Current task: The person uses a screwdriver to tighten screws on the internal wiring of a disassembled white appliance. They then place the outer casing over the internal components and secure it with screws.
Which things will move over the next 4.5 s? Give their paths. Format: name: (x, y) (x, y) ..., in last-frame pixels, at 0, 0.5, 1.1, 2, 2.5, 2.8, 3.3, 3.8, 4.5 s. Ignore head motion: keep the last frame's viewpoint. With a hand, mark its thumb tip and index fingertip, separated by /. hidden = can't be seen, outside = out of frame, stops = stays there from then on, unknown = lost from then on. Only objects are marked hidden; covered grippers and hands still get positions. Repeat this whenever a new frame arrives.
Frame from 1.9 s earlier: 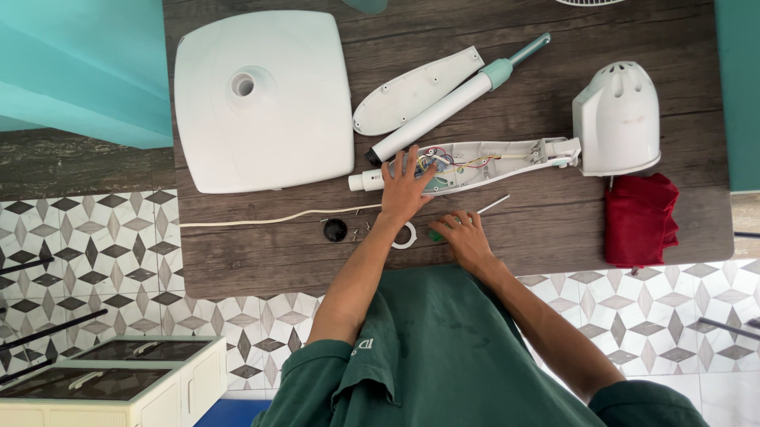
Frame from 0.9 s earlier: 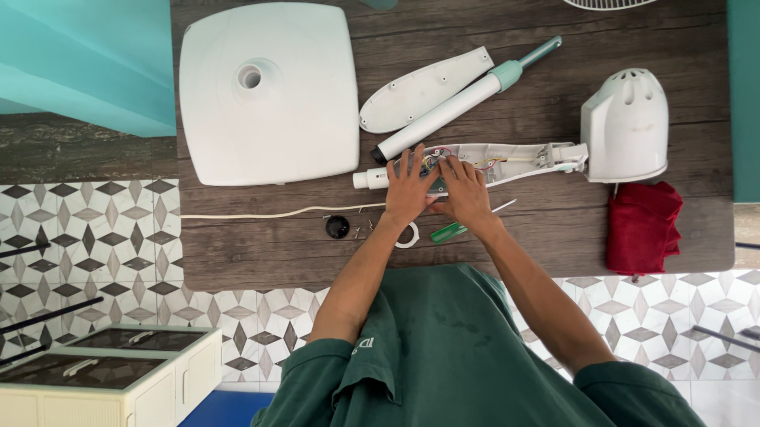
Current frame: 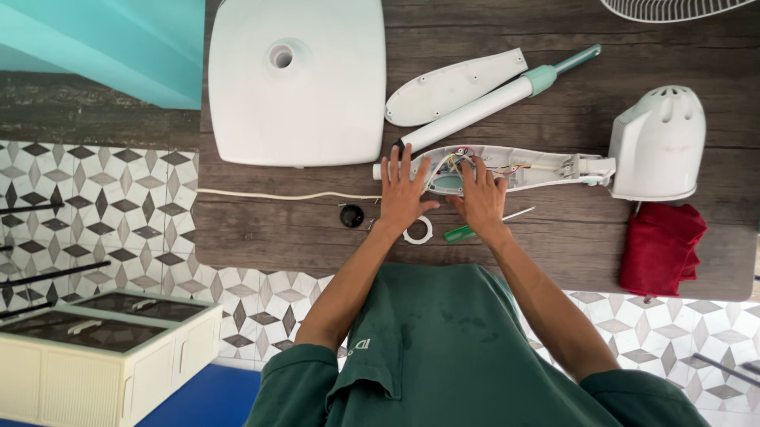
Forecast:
left hand: (437, 207)/(427, 155) (374, 201)/(370, 190) (376, 223)/(374, 215) (382, 227)/(387, 212) (411, 197)/(414, 184) (423, 182)/(421, 173) (431, 163)/(433, 158) (433, 167)/(436, 164) (428, 172)/(435, 167)

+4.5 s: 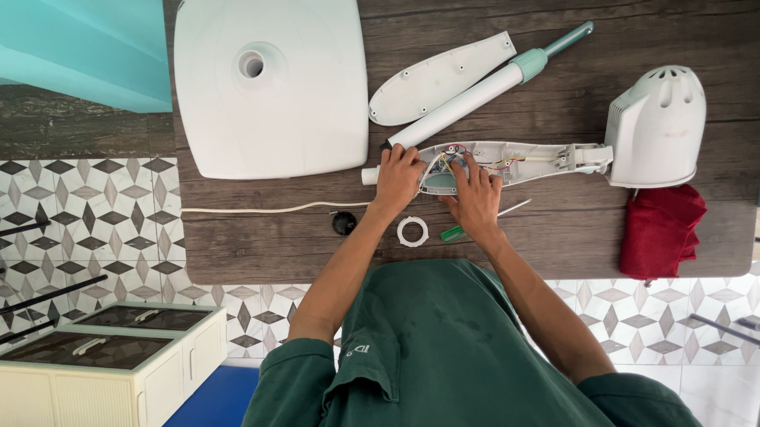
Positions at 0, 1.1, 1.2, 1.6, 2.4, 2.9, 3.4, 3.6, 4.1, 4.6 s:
left hand: (415, 174)/(421, 168) (415, 164)/(401, 153) (418, 172)/(401, 159) (417, 202)/(404, 167) (417, 210)/(402, 167) (421, 208)/(406, 162) (420, 210)/(407, 162) (420, 210)/(407, 162) (436, 191)/(407, 161) (444, 202)/(416, 143)
right hand: (444, 199)/(454, 163) (444, 201)/(455, 165) (443, 200)/(456, 164) (445, 199)/(457, 164) (446, 197)/(457, 167) (448, 199)/(451, 158) (450, 198)/(440, 160) stops

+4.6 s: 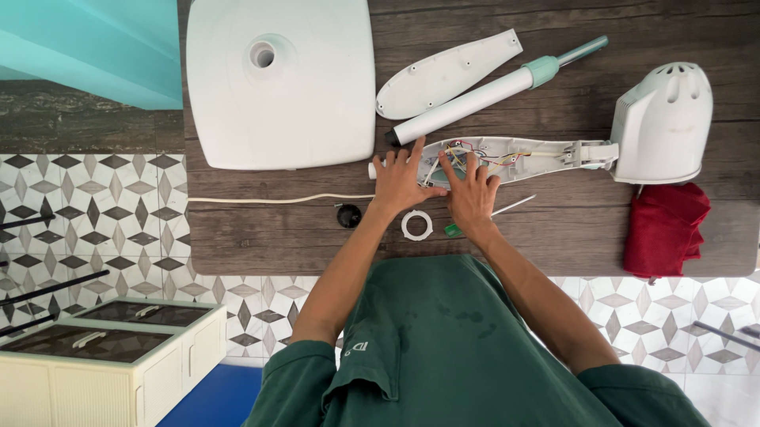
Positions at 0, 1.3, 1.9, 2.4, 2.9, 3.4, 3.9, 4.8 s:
green-handled screwdriver: (480, 218) (480, 218) (480, 218) (483, 219) (482, 205) (471, 152) (461, 154) (458, 153)
left hand: (446, 197)/(420, 139) (441, 190)/(440, 158) stops
right hand: (451, 192)/(442, 154) (448, 196)/(446, 154) (481, 222)/(475, 204) (478, 236)/(464, 217) (486, 216)/(483, 197) (467, 161)/(484, 139) (456, 165)/(469, 140) (454, 163)/(468, 140)

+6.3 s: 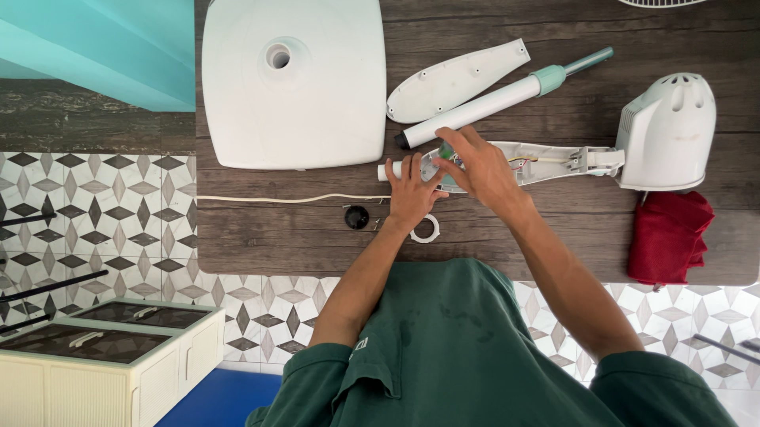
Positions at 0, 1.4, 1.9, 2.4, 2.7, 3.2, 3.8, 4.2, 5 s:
left hand: (446, 195)/(444, 167) (446, 195)/(447, 165) (446, 196)/(447, 165) (445, 194)/(447, 164) (446, 195)/(448, 164) (446, 194)/(447, 164) (445, 194)/(447, 163) (445, 197)/(442, 165) (446, 196)/(429, 172)
right hand: (437, 162)/(440, 131) (436, 160)/(435, 130) (442, 160)/(436, 120) (444, 157)/(437, 123) (440, 156)/(436, 127) (442, 158)/(432, 129) (441, 157)/(432, 123) (443, 155)/(437, 126) (457, 161)/(442, 121)

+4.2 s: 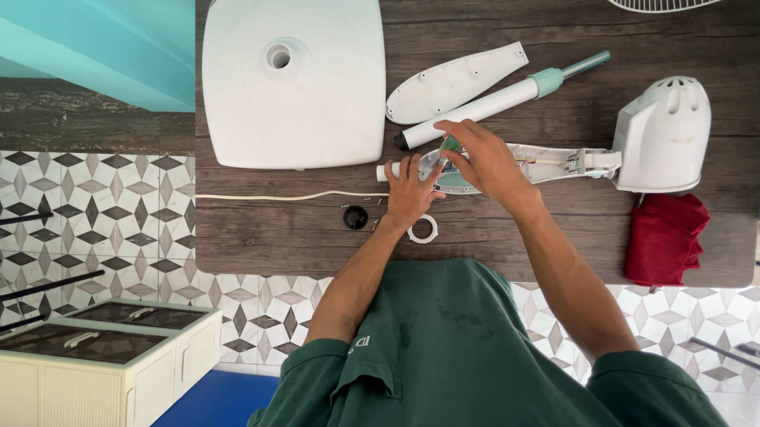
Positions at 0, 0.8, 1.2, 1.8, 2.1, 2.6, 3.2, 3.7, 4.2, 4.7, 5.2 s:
left hand: (444, 197)/(441, 165) (445, 196)/(429, 171) (445, 196)/(428, 174) stops
right hand: (442, 154)/(437, 125) (457, 160)/(442, 120) (443, 161)/(436, 132) (443, 164)/(436, 131) (451, 160)/(439, 116) (436, 165)/(432, 128) (441, 163)/(438, 126) (449, 159)/(441, 125) (441, 161)/(440, 128) (452, 163)/(442, 125) (444, 162)/(443, 129)

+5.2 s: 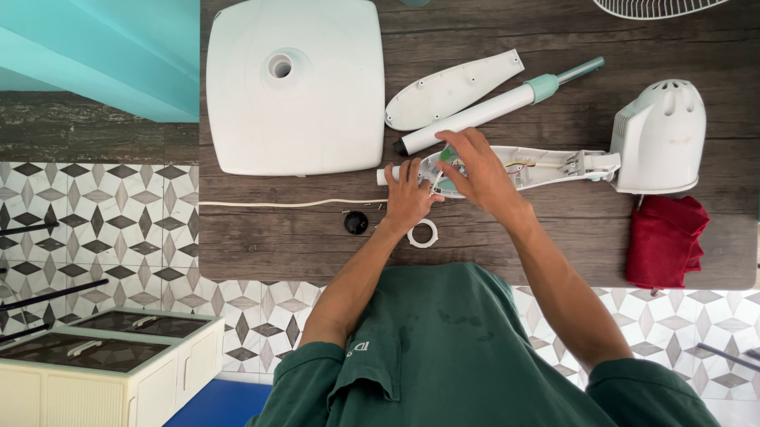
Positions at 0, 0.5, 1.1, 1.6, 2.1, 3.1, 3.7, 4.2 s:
left hand: (443, 200)/(425, 183) (442, 200)/(431, 177) (441, 199)/(441, 170) stops

